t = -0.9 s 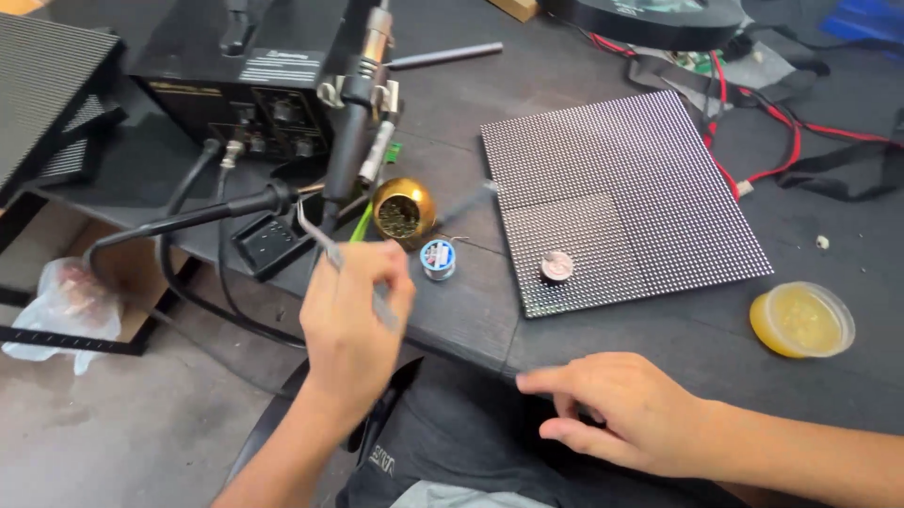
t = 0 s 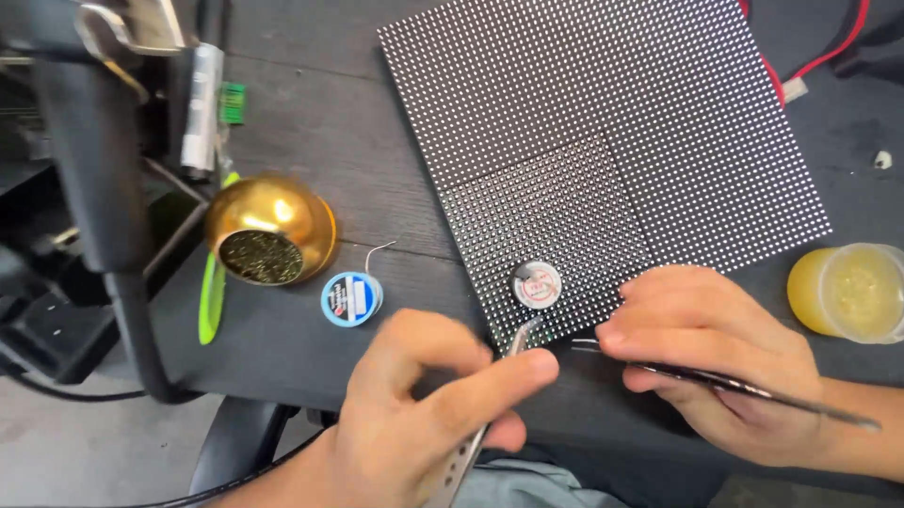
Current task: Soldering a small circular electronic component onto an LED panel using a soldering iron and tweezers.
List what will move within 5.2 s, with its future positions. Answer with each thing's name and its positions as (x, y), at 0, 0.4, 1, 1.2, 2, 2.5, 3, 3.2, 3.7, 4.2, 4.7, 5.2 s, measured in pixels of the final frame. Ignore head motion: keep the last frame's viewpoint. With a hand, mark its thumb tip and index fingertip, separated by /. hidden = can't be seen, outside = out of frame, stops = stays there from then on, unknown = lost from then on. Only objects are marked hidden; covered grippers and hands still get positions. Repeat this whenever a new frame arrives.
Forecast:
silver curved tweezers: (479, 423) (481, 388) (501, 374) (504, 375) (507, 369) stops
black tweezers: (723, 381) (684, 348) (665, 352) stops
left hand: (518, 416)/(537, 367) (531, 363)/(515, 345) (540, 351)/(523, 339) (540, 347)/(527, 340) (541, 348)/(530, 337) (544, 350)/(529, 337) stops
right hand: (641, 375)/(620, 342) (604, 358)/(606, 332) (584, 360)/(583, 336) (581, 358)/(587, 339) (588, 356)/(586, 335) (586, 356)/(591, 334) (590, 357)/(589, 336) (591, 358)/(590, 336) stops

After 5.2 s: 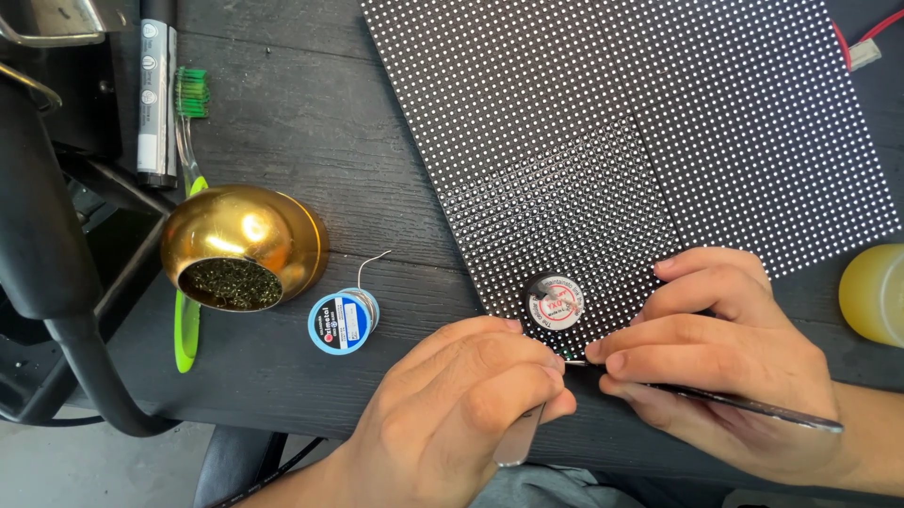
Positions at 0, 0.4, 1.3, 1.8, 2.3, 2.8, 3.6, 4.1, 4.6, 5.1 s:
black tweezers: (705, 395) (704, 394) (704, 393) (705, 392) (704, 392) (704, 392) (704, 393) (704, 394) (707, 394) (753, 378)
right hand: (622, 393)/(614, 370) (621, 391)/(614, 369) (619, 389)/(613, 368) (619, 389)/(614, 369) (620, 391)/(613, 369) (619, 390)/(613, 368) (622, 392)/(613, 368) (619, 391)/(615, 366) (623, 391)/(614, 368) (646, 373)/(647, 352)

